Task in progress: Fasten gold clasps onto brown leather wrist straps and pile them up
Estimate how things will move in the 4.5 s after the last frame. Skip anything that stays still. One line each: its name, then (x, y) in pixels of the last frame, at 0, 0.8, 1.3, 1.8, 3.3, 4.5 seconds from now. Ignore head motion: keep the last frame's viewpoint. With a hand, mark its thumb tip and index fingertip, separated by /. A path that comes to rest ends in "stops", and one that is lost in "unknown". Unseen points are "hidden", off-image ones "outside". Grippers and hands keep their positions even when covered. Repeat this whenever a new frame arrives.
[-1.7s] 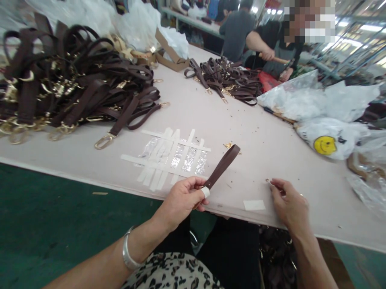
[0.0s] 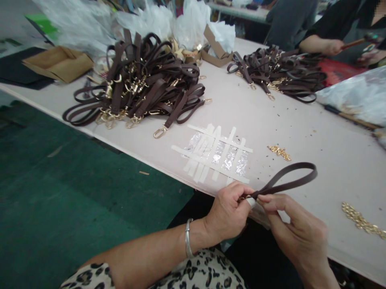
brown leather wrist strap with gold clasp: (280, 181) (262, 197) outside hidden hidden hidden
brown leather wrist strap with gold clasp: (177, 112) (177, 112) (180, 114) (183, 116) (238, 150) (256, 164)
left hand: (249, 201)/(258, 199) (257, 204)/(263, 195) unknown

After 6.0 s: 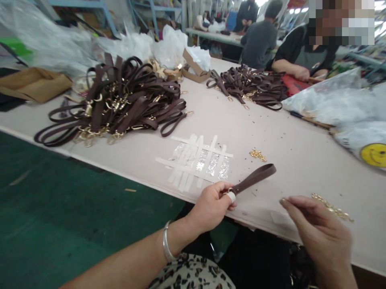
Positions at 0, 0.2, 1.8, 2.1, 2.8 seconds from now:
brown leather wrist strap with gold clasp: (174, 124) (174, 124) (174, 124) (176, 117) (248, 190)
small gold rivet cap: (282, 200) (249, 196) hidden hidden hidden
left hand: (234, 195)/(238, 189) (233, 196)/(237, 191) (185, 158)/(189, 148) (175, 128)/(172, 123) (211, 163)/(225, 157)
right hand: (287, 204)/(291, 199) (253, 200)/(255, 195) unknown

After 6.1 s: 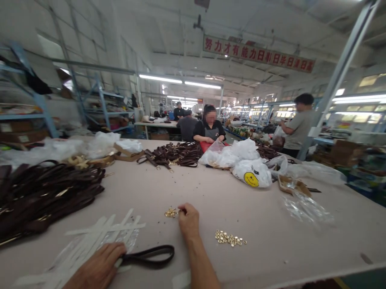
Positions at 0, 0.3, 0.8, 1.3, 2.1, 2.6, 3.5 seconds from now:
brown leather wrist strap with gold clasp: (147, 257) (149, 259) (139, 235) (139, 243) (155, 245) (135, 248) (153, 245)
left hand: (110, 262)/(126, 253) (111, 273)/(122, 269) (104, 273)/(116, 265) outside/(116, 275) outside/(121, 283) (105, 283)/(124, 266) outside/(126, 279)
right hand: (179, 208)/(177, 209) (177, 212)/(179, 213) (169, 224)/(178, 218) (117, 287)/(125, 283) (118, 288)/(131, 284) (205, 251)/(206, 242) (209, 247)/(215, 242)

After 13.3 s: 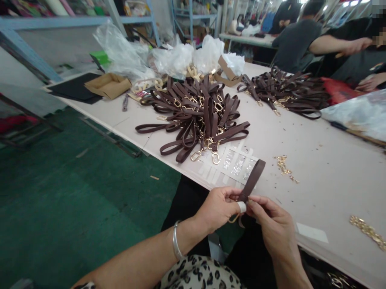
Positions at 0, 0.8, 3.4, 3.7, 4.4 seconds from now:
brown leather wrist strap with gold clasp: (251, 182) (253, 174) hidden (285, 202) (267, 196)
left hand: (252, 209)/(253, 198) (242, 203)/(254, 190) unknown

